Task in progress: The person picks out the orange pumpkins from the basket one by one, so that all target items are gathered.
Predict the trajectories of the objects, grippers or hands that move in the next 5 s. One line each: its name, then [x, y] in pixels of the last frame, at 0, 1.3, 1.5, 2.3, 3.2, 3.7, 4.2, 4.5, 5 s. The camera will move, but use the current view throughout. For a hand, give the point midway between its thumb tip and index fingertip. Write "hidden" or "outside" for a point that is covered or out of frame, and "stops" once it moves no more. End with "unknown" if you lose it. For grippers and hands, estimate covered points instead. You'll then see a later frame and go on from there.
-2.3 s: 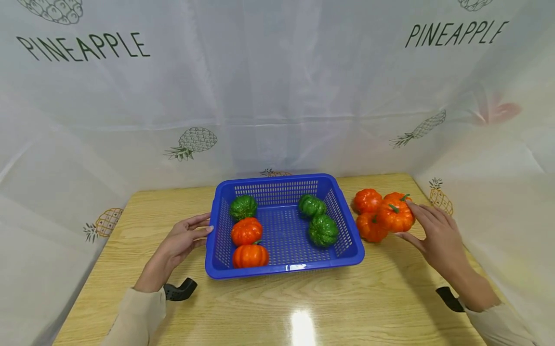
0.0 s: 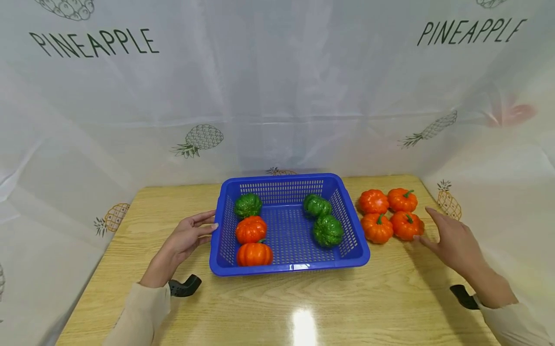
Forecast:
orange toy pumpkin: [255, 255] [255, 255] [255, 255] [255, 255] [255, 252] [270, 231] [304, 219] [327, 213] [363, 209]
right hand: [427, 228] [292, 228] [279, 234] [255, 257] [253, 257] [271, 234] [308, 221] [332, 213] [369, 211]

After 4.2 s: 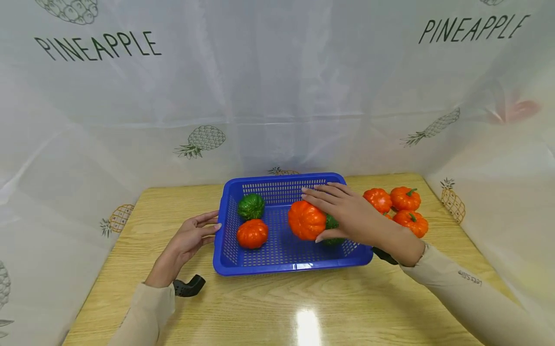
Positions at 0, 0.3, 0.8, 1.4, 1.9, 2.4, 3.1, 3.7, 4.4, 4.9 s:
orange toy pumpkin: [307, 220] [331, 214] [367, 207] [396, 223] [393, 242] [388, 250] [383, 248] [380, 245] stops
right hand: [311, 222] [335, 213] [372, 211] [402, 226] [400, 248] [392, 254] [386, 250] [386, 248] [385, 228] [335, 217]

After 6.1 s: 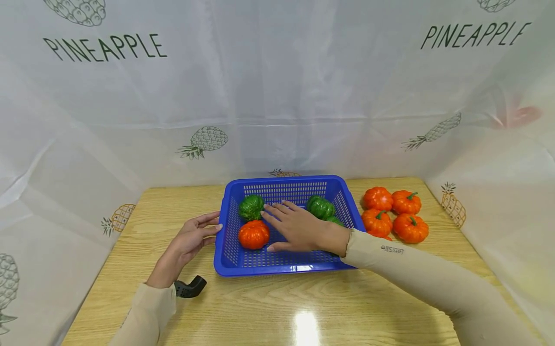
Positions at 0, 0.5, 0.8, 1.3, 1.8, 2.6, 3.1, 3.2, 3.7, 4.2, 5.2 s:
orange toy pumpkin: [254, 235] [254, 235] [254, 234] [254, 235] [266, 228] [315, 215] [356, 213] [363, 214] [395, 220] [414, 229] [415, 251]
right hand: [265, 234] [256, 236] [256, 234] [255, 236] [269, 229] [321, 217] [365, 217] [373, 218] [405, 225] [428, 236] [427, 258]

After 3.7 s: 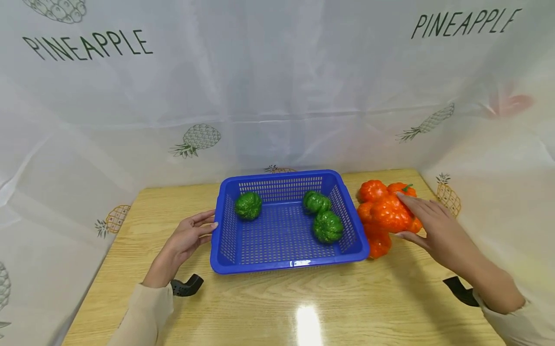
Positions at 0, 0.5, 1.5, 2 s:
orange toy pumpkin: [391, 213] [410, 222] [412, 243] [406, 237]
right hand: [401, 219] [425, 228] [423, 250] [413, 243]

